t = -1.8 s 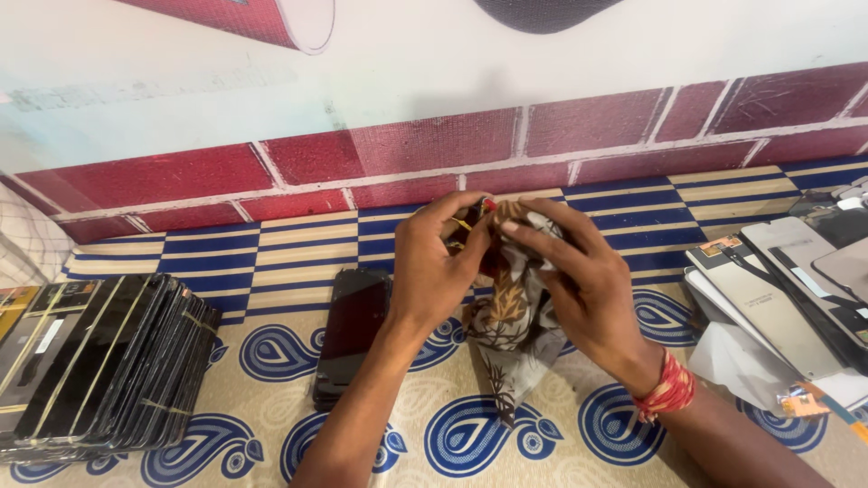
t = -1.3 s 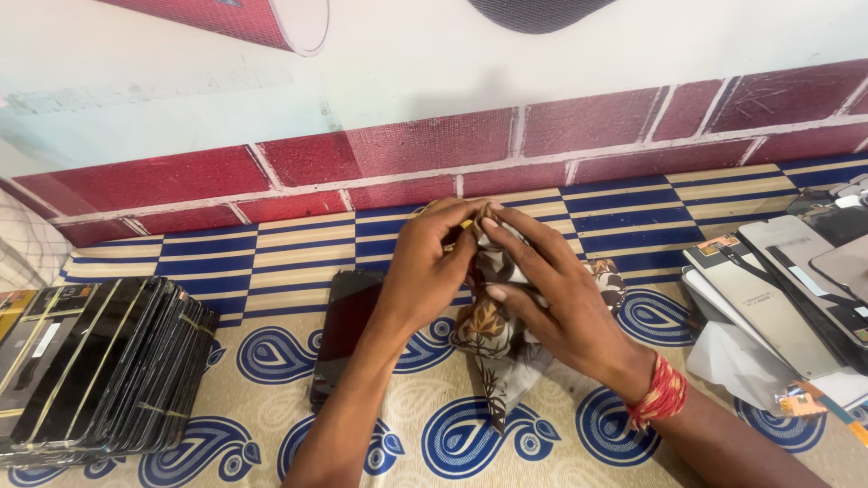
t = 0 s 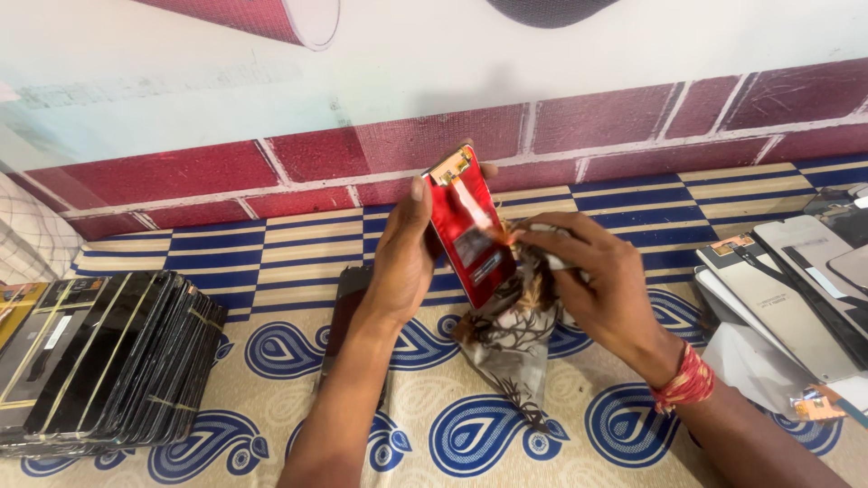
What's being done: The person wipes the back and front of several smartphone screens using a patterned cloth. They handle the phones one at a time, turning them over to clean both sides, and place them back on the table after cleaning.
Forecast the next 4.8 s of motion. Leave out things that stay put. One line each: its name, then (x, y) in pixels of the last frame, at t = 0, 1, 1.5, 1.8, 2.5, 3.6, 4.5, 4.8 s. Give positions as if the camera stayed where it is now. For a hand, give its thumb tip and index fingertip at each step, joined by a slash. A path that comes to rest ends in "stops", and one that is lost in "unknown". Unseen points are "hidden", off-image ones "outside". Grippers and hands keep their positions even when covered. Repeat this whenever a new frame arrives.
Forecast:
smartphone screen with red back: (471, 228) (493, 252) (445, 226) (446, 228) (461, 232) (467, 235) (480, 259) (485, 258)
brown and grey patterned cloth: (518, 325) (513, 331) (509, 341) (513, 344) (513, 340) (544, 304) (533, 305) (534, 305)
left hand: (418, 182)/(469, 154) (439, 194)/(514, 164) (368, 178)/(446, 149) (373, 176)/(455, 155) (396, 178)/(480, 165) (508, 217)/(464, 170) (477, 208)/(483, 201) (480, 209)/(485, 199)
right hand: (567, 267)/(523, 235) (508, 286)/(499, 225) (520, 301)/(475, 256) (518, 309)/(474, 276) (529, 296)/(491, 223) (640, 219)/(605, 222) (587, 234)/(586, 211) (581, 233)/(592, 200)

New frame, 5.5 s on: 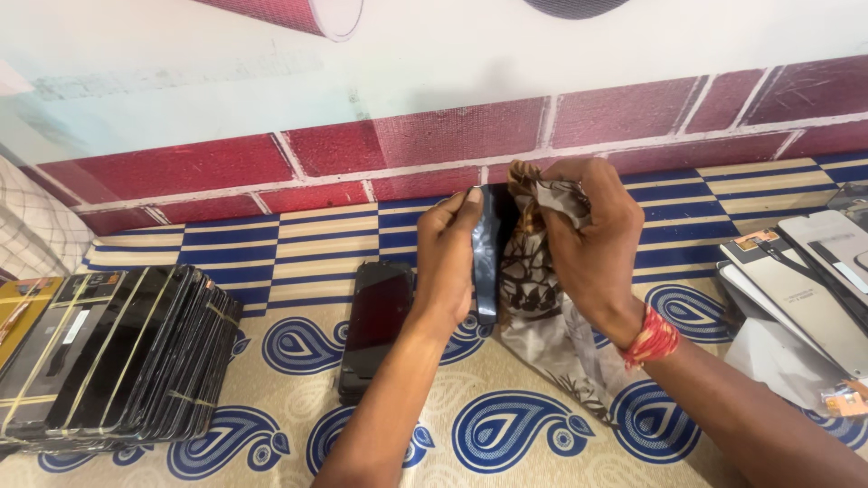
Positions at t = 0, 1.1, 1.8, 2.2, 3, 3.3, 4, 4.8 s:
smartphone screen with red back: (491, 255) (477, 224) (474, 218) (465, 215) (467, 214) (468, 214) (468, 217) (468, 221)
brown and grey patterned cloth: (542, 287) (555, 309) (563, 318) (555, 316) stops
left hand: (476, 193)/(500, 196) (426, 173)/(454, 180) (417, 169)/(449, 157) (411, 165)/(442, 149) (420, 176)/(444, 143) (423, 181)/(444, 144) (422, 188)/(442, 154) (418, 190)/(436, 162)
right hand: (547, 193)/(553, 176) (543, 263)/(508, 241) (570, 213)/(557, 239) (512, 253)/(503, 244) stops

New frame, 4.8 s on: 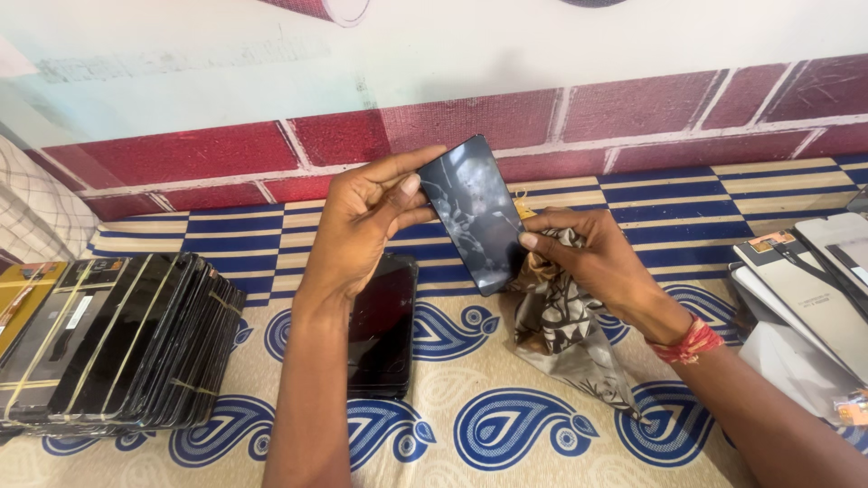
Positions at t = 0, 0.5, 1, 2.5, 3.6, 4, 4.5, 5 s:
smartphone screen with red back: (473, 214) (486, 191) (522, 161) (509, 169) (523, 205) (529, 193) (526, 230) (513, 224)
brown and grey patterned cloth: (560, 314) (562, 307) (567, 300) (566, 301) (552, 273) (551, 298) (555, 288) (545, 304)
left hand: (422, 182)/(441, 152) (480, 230)/(425, 116) (491, 241)/(494, 169) (496, 212)/(506, 202) (505, 224)/(501, 173) (495, 222)/(498, 158) (510, 238)/(527, 183) (500, 202)/(513, 186)
right hand: (524, 244)/(513, 236) (535, 223)/(520, 221) (554, 204)/(543, 198) (547, 213)/(535, 208) (572, 196)/(591, 160) (533, 250)/(516, 215) (571, 201)/(572, 168) (551, 235)/(534, 203)

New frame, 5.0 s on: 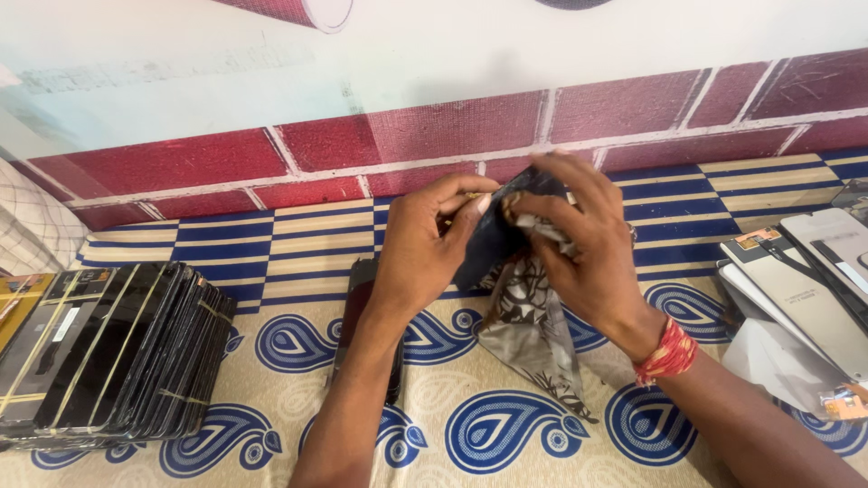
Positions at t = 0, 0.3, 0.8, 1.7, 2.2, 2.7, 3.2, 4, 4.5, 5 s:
smartphone screen with red back: (499, 226) (491, 226) (502, 196) (510, 235) (517, 243) (451, 194) (500, 221) (481, 196) (493, 199) (501, 199)
brown and grey patterned cloth: (532, 305) (529, 306) (531, 297) (545, 289) (538, 310) (537, 323) (537, 315) stops
left hand: (486, 205)/(498, 189) (493, 203)/(488, 192) (489, 204)/(505, 181) (501, 201)/(532, 192) (507, 201)/(543, 199) (404, 157)/(435, 161) (465, 186)/(498, 172) (437, 171)/(474, 157) (446, 173)/(484, 156) (455, 172)/(492, 156)
right hand: (537, 237)/(519, 206) (531, 245)/(515, 218) (548, 220)/(546, 194) (571, 188)/(588, 172) (542, 229)/(541, 201) (513, 273)/(492, 249) (530, 235)/(516, 205) (502, 242)/(521, 210) (518, 238)/(529, 198) (509, 246)/(517, 203)

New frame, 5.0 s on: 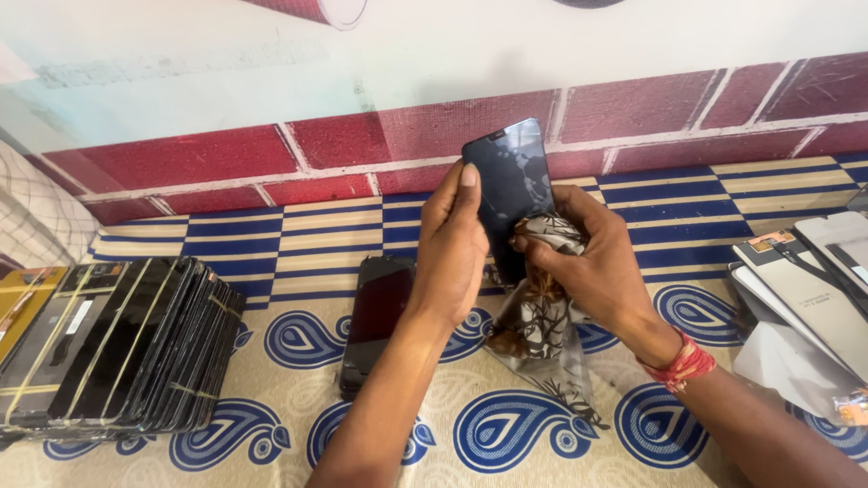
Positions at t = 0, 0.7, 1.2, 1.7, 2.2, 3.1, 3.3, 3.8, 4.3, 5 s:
smartphone screen with red back: (511, 198) (505, 220) (512, 233) (518, 236) (523, 242) (519, 245) (513, 240) (507, 227) (513, 216) (513, 216)
brown and grey patterned cloth: (544, 314) (560, 307) (561, 302) (560, 301) (555, 301) (552, 302) (555, 302) (558, 307) (556, 302) (552, 302)
left hand: (467, 170)/(503, 154) (474, 170)/(505, 167) (494, 180)/(517, 201) (503, 184)/(524, 201) (508, 192)/(533, 209) (527, 208)/(535, 202) (512, 202)/(527, 192) (493, 201)/(490, 144) (507, 219)/(472, 120) (511, 236)/(523, 212)
right hand: (519, 245)/(527, 201) (582, 194)/(562, 195) (569, 201)/(560, 181) (566, 205)/(564, 188) (547, 219)/(557, 191) (545, 224)/(556, 193) (561, 199)/(556, 191) (543, 228)/(536, 220) (553, 215)/(546, 206) (553, 211)/(547, 201)

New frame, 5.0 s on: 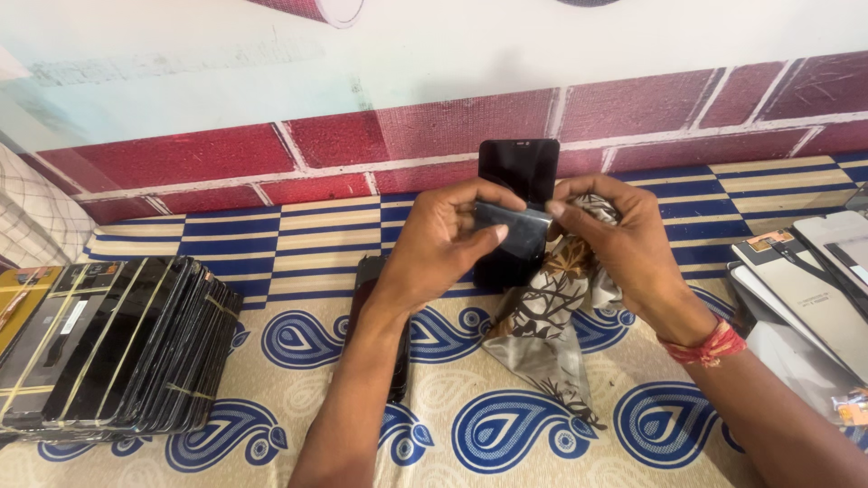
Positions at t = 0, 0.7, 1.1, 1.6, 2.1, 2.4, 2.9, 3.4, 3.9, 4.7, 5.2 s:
smartphone screen with red back: (514, 214) (501, 221) (519, 226) (530, 233) (533, 230) (537, 234) (538, 237) (535, 243) (534, 239) stops
brown and grey patterned cloth: (553, 301) (558, 258) (573, 258) (568, 267) (579, 264) (578, 268) (581, 268) (571, 271) (575, 276) stops
left hand: (511, 234)/(524, 211) (475, 219)/(502, 215) (516, 224)/(522, 215) (525, 231)/(524, 218) (530, 230)/(533, 207) (531, 233)/(534, 207) (539, 242)/(539, 216) (535, 258)/(538, 231) (538, 252)/(540, 226) (528, 238)/(535, 209) (534, 251)/(541, 220)
right hand: (554, 210)/(548, 199) (582, 190)/(576, 159) (603, 173)/(611, 158) (556, 204)/(586, 171) (584, 186)/(587, 149) (571, 195)/(593, 154) (593, 172)/(594, 169) (563, 209)/(567, 157) (563, 208)/(563, 168) (562, 201)/(567, 173) (556, 207)/(567, 173)

